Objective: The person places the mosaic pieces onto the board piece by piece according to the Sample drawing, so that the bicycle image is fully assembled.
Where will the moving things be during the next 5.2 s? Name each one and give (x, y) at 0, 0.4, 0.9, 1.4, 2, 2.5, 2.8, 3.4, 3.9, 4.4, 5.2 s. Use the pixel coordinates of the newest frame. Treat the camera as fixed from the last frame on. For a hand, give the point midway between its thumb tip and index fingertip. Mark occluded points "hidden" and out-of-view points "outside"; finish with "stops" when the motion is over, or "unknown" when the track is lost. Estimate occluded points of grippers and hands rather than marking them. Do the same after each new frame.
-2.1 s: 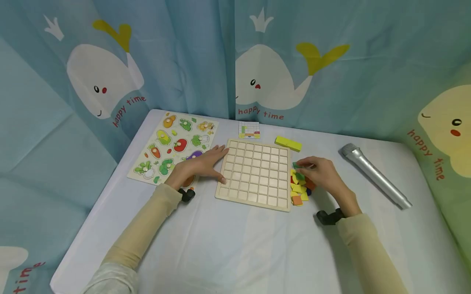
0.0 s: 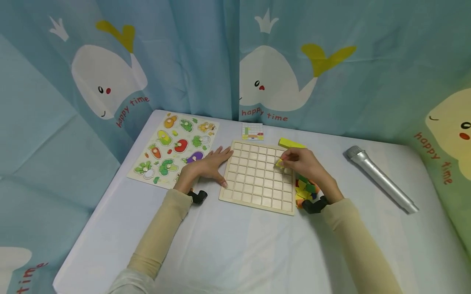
yellow curved mosaic piece: (279, 163) (266, 161) (254, 159) (244, 160) (242, 162) (244, 161) (250, 162) stops
right hand: (290, 162) (277, 159) (264, 158) (254, 159) (252, 160) (254, 160) (259, 161) (261, 161) (267, 160) (291, 161) (309, 168)

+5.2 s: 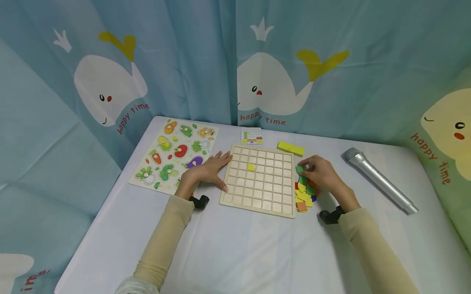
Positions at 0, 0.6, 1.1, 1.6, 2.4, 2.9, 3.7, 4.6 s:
green square mosaic piece: (300, 170) (299, 170) (286, 165) (269, 163) (252, 156) (245, 158) (242, 165) (243, 165)
right hand: (308, 170) (309, 168) (297, 161) (281, 160) (264, 155) (258, 158) (253, 164) (271, 158)

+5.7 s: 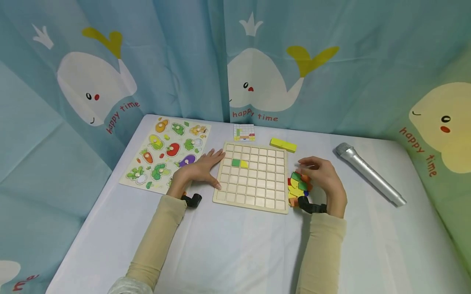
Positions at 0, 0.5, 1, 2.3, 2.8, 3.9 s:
green square mosaic piece: (296, 176) (296, 176) (294, 172) (277, 158) (262, 158) (235, 169)
right hand: (307, 167) (306, 174) (304, 173) (288, 154) (274, 157) (246, 169)

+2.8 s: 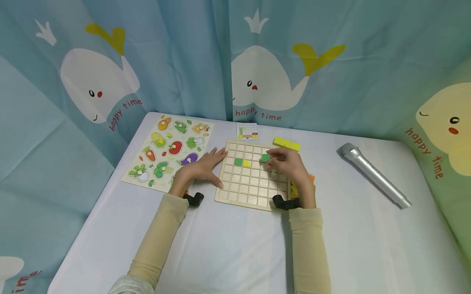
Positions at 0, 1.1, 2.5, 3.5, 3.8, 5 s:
green square mosaic piece: (265, 158) (238, 168) stops
right hand: (277, 157) (249, 168) (275, 172) (309, 180) (312, 181) (313, 182)

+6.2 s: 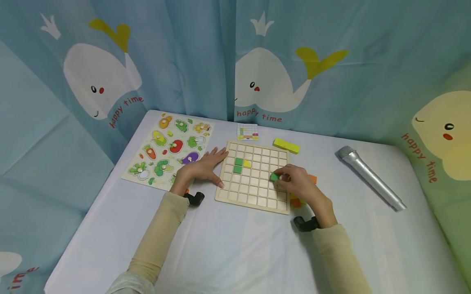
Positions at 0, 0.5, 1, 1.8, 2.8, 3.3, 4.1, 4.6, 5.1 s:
green square mosaic piece: (274, 177) (259, 176) (246, 175) (236, 177) stops
right hand: (285, 179) (271, 177) (255, 176) (244, 178) (261, 178) (279, 181) (303, 186) (311, 186) (312, 186)

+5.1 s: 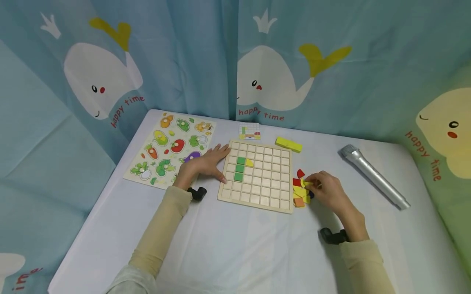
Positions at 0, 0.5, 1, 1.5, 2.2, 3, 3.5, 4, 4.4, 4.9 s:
yellow mosaic piece: (303, 183) (293, 183) (272, 178) (252, 177) (236, 175) (228, 184) stops
right hand: (315, 185) (305, 182) (281, 178) (262, 176) (246, 174) (237, 183) (238, 183) (247, 175) (269, 165) (293, 161)

